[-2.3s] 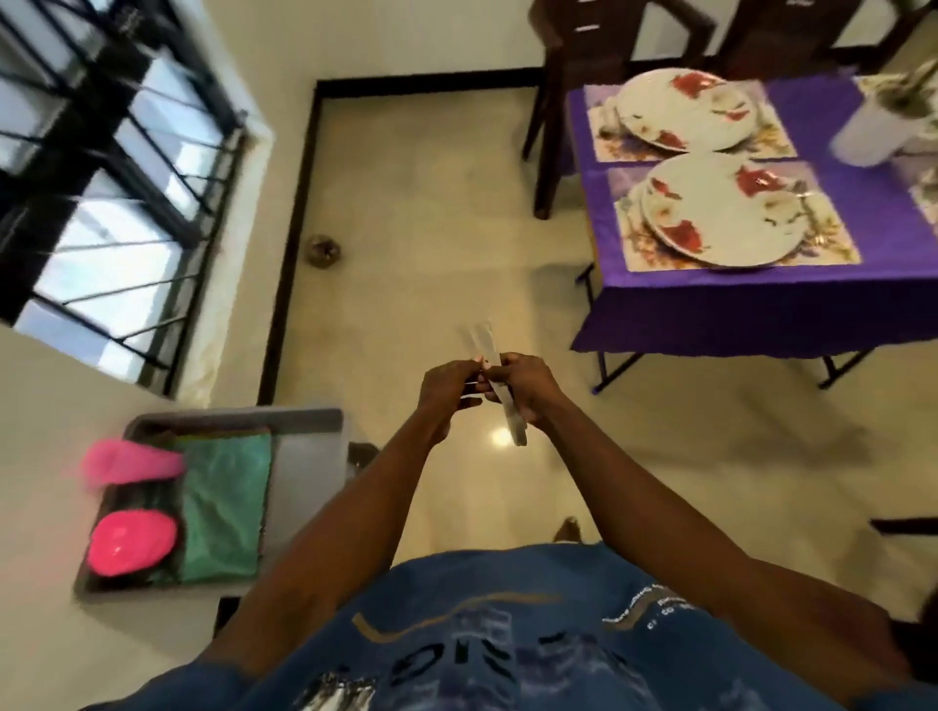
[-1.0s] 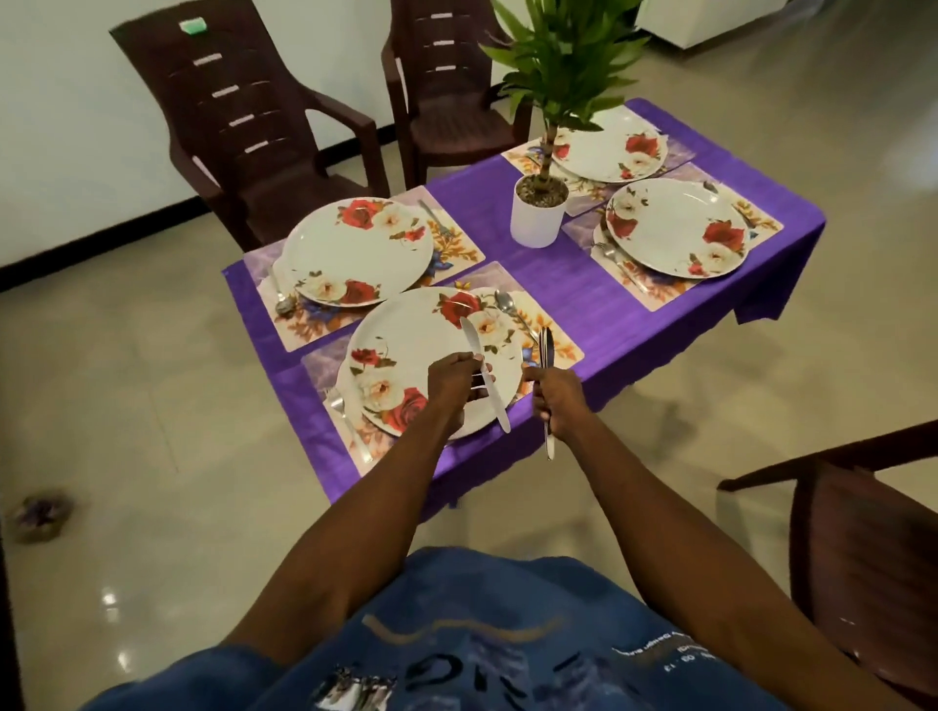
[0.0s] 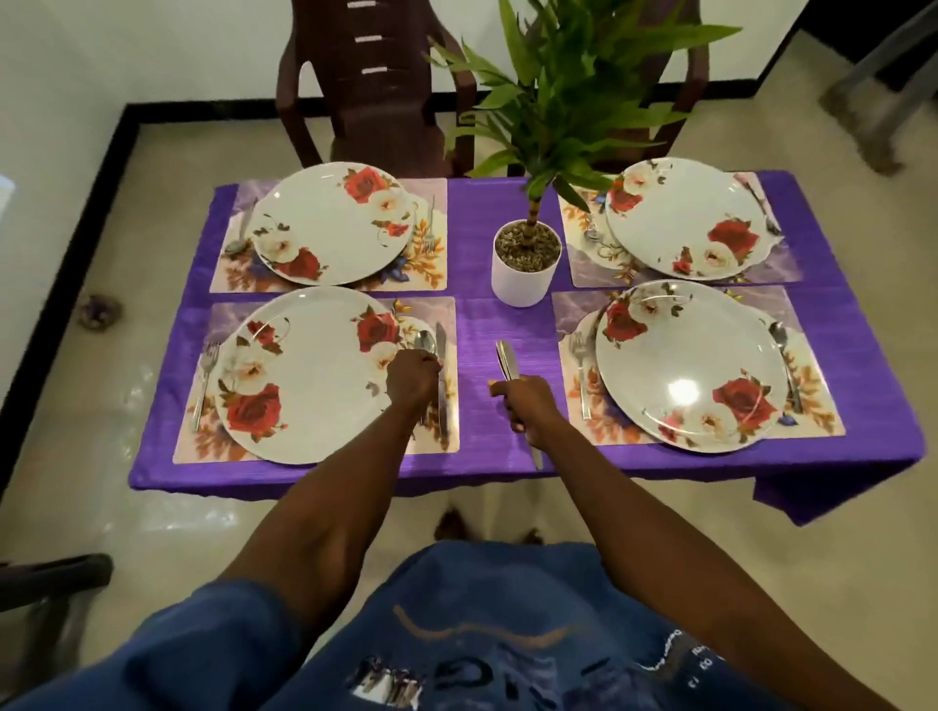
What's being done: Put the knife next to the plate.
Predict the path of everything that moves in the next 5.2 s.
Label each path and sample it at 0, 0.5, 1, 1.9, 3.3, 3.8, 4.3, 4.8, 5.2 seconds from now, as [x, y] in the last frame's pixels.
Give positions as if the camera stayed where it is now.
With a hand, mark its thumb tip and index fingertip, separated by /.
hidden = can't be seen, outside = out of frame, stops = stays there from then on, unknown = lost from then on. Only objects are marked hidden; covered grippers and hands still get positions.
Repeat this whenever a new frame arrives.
silver table knife: [517, 399] [516, 393] [510, 394] [663, 403] [796, 368] stops
silver table knife: [517, 399] [516, 392] [510, 394] [672, 429] [873, 343] [870, 349] [865, 342] [936, 325] outside
silver table knife: [517, 399] [516, 392] [510, 394] [672, 429] [865, 346] [863, 352] [856, 346] [927, 324] outside
left hand: [436, 371]/[442, 378] [436, 365]/[439, 373] [443, 357]/[446, 368] [665, 395]/[666, 396] [807, 347]/[804, 353] [804, 343]/[792, 351] [804, 323]/[800, 331] [909, 303]/[913, 309] outside
right hand: [492, 391]/[504, 391] [489, 382]/[495, 384] [498, 375]/[495, 381] [664, 398]/[662, 396] [863, 340]/[869, 336] [865, 343]/[856, 343] [856, 339]/[850, 335] [926, 321]/[929, 317] outside

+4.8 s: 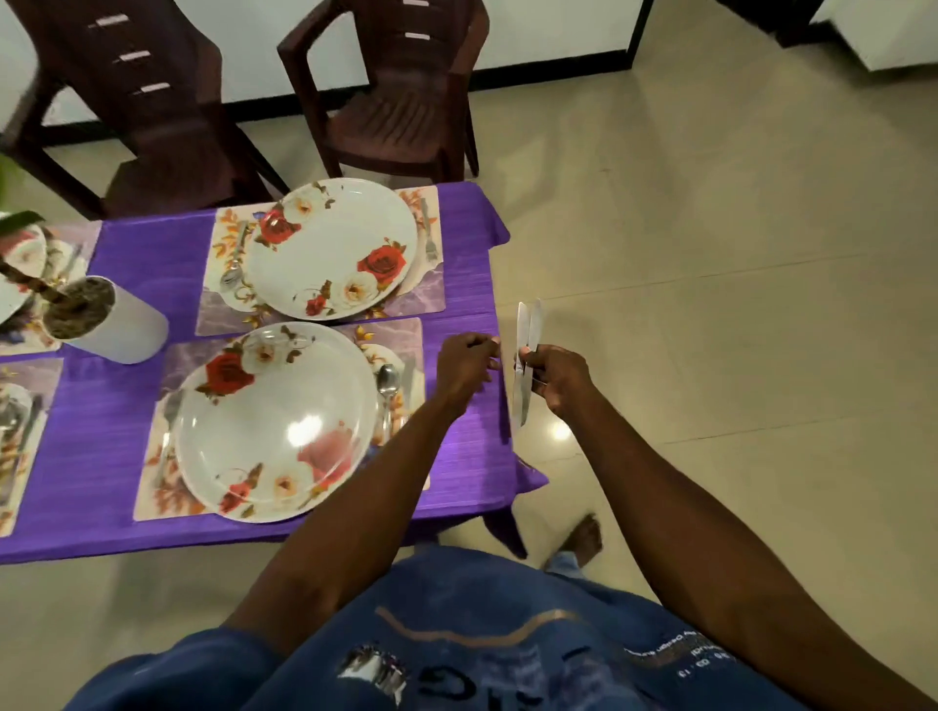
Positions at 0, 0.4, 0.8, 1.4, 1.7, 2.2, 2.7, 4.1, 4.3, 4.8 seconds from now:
silver table knife: [529, 364] [649, 332] [650, 283] [549, 131] [472, 107] [373, 70] [266, 125] [218, 256] stops
silver table knife: [520, 364] [641, 345] [623, 286] [514, 138] [448, 122] [376, 84] [277, 138] [252, 220] stops
left hand: [493, 342]/[498, 349] [635, 331]/[635, 331] [617, 265]/[624, 268] [513, 133]/[521, 128] [443, 118]/[448, 108] [369, 83]/[368, 74] [267, 143]/[269, 128] [253, 223]/[246, 219] [253, 227]/[246, 223] [250, 228]/[248, 228]
right hand: [521, 359]/[521, 355] [641, 333]/[643, 331] [646, 275]/[638, 274] [550, 125]/[541, 124] [474, 102]/[464, 105] [381, 66]/[378, 71] [276, 116]/[278, 116] [213, 246]/[210, 233] [214, 246]/[212, 239] [215, 247]/[216, 245]

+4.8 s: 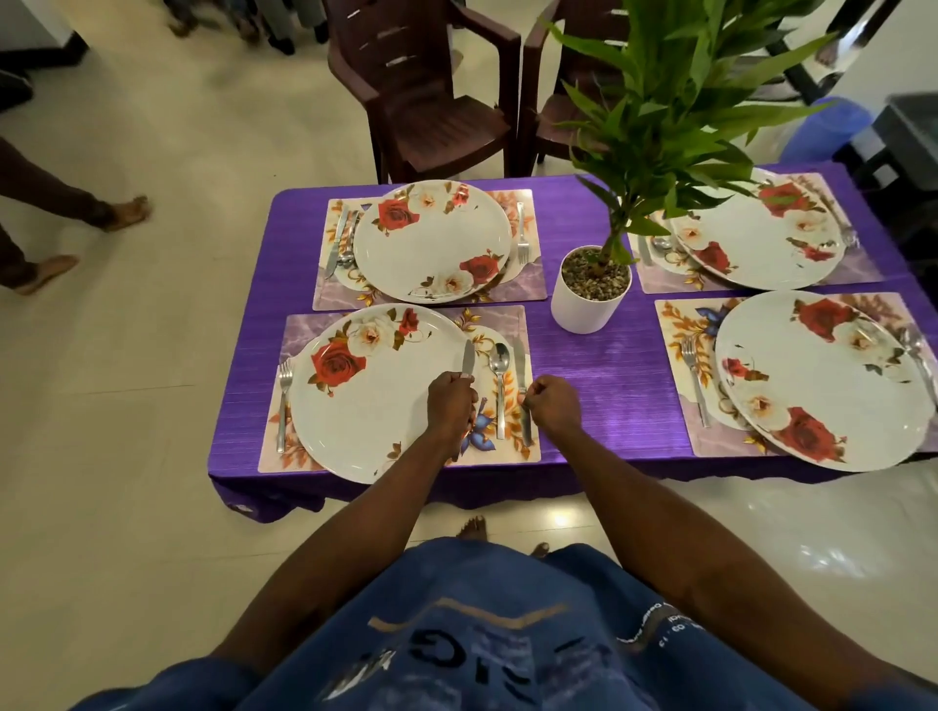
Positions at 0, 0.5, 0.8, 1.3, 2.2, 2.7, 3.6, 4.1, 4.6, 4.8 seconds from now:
silver table knife: [465, 384] [567, 389] [681, 405] [903, 426] outside [936, 365] [917, 372] stops
left hand: [462, 376]/[471, 387] [571, 374]/[575, 376] [692, 385]/[694, 386] [928, 402]/[918, 402] [907, 324]/[900, 328] outside [913, 345]/[914, 355] [912, 355]/[896, 358] [911, 363]/[894, 367] [909, 364]/[892, 369]
right hand: [525, 394]/[525, 398] [604, 396]/[603, 414] [710, 410]/[697, 411] [932, 435]/[913, 428] outside outside outside outside outside outside

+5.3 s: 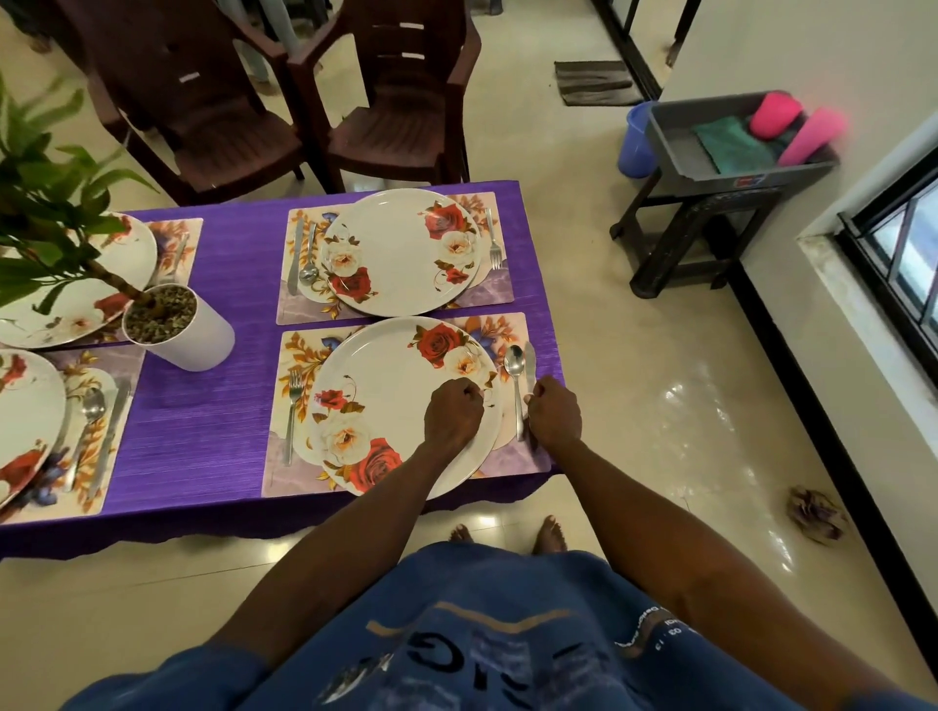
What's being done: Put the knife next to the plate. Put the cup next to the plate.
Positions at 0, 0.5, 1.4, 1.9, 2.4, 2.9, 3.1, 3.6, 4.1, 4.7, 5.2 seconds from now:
pink plastic cup: [815, 135] [815, 135] [815, 135] [815, 135] [815, 135] [815, 135] [815, 135] [815, 135] [820, 133] [828, 96] [765, 29]
pink plastic cup: [811, 139] [811, 139] [811, 139] [811, 139] [811, 139] [811, 139] [811, 139] [811, 139] [815, 139] [817, 102] [751, 40]
stack of pink plastic cups: [806, 144] [806, 144] [806, 144] [806, 144] [806, 144] [806, 144] [806, 144] [806, 144] [810, 142] [810, 104] [746, 44]
left hand: [474, 390]/[475, 392] [493, 361]/[491, 363] [693, 330]/[688, 334] [655, 205]/[651, 212] [664, 133]/[660, 141] [709, 68]/[702, 77] [729, 71]/[721, 81] [758, 73]/[754, 80] [774, 87]/[773, 95] [779, 85]/[796, 85] [741, 26]/[768, 53]
right hand: [532, 395]/[535, 396] [543, 389]/[539, 390] [756, 341]/[748, 342] [718, 211]/[713, 214] [714, 142]/[711, 146] [752, 102]/[748, 107] [767, 109]/[764, 116] [783, 109]/[806, 116] [799, 130]/[806, 141] [813, 89]/[816, 105] [774, 11]/[754, 41]

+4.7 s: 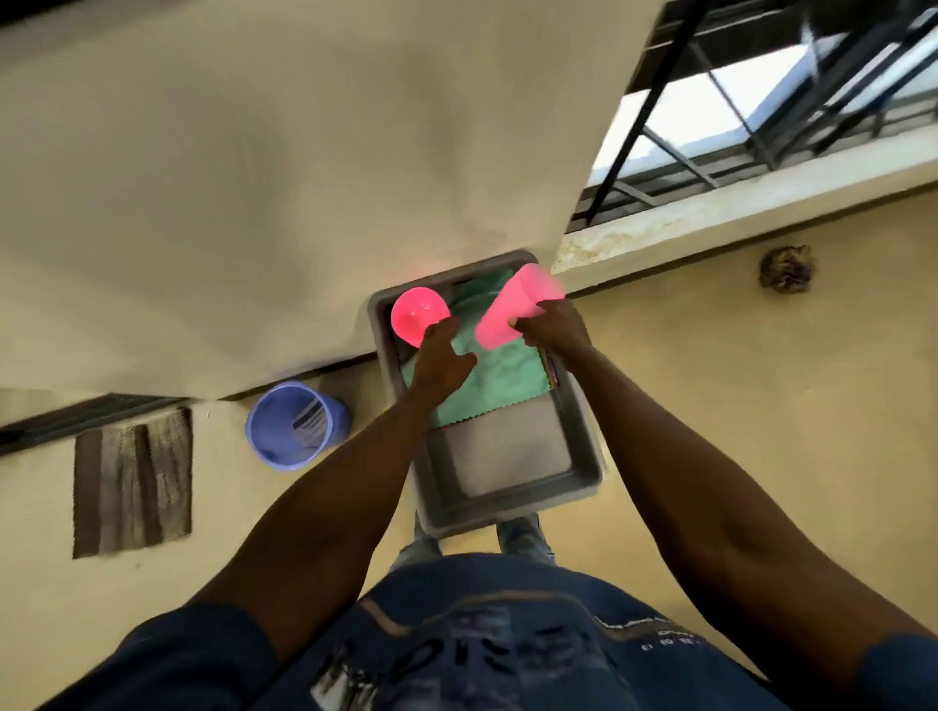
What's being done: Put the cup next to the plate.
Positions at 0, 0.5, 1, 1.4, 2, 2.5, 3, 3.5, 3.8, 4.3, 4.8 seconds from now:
pink plastic cup: [523, 301] [558, 483] outside outside outside outside outside outside outside outside outside
pink plastic cup: [514, 309] [536, 491] outside outside outside outside outside outside outside outside outside
stack of pink plastic cups: [509, 315] [529, 492] outside outside outside outside outside outside outside outside outside
left hand: [473, 362]/[453, 326] [556, 549]/[576, 468] outside outside outside outside outside outside outside outside outside
right hand: [513, 325]/[528, 315] [555, 499]/[562, 502] outside outside outside outside outside outside outside outside outside

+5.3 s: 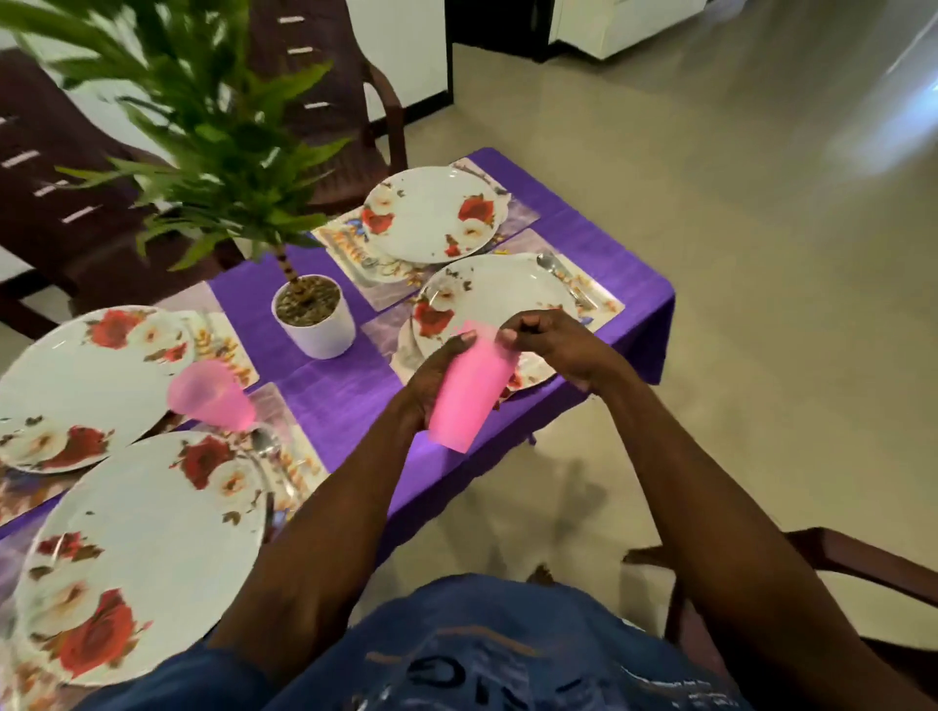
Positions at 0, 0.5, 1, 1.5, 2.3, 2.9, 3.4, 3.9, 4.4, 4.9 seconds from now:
pink plastic cup: [473, 387] [535, 304] [536, 193] [520, 219] stops
stack of pink plastic cups: [471, 393] [541, 305] [510, 264] [525, 258] [534, 258] [614, 243] [730, 185] [742, 152] [630, 93] [510, 79]
left hand: [492, 347]/[505, 360] [551, 272]/[550, 273] [509, 218]/[498, 232] [517, 216]/[508, 229] [529, 213]/[523, 232] [617, 194]/[624, 233] [738, 138]/[735, 180] [758, 132]/[737, 144] [645, 78]/[630, 82] [514, 61]/[497, 74]
right hand: [503, 340]/[498, 345] [545, 257]/[554, 269] [534, 191]/[554, 158] [526, 221]/[533, 187] [529, 229]/[546, 176] [619, 177]/[618, 193] [740, 134]/[734, 155] [758, 107]/[748, 127] [623, 65]/[633, 76] [494, 60]/[497, 66]

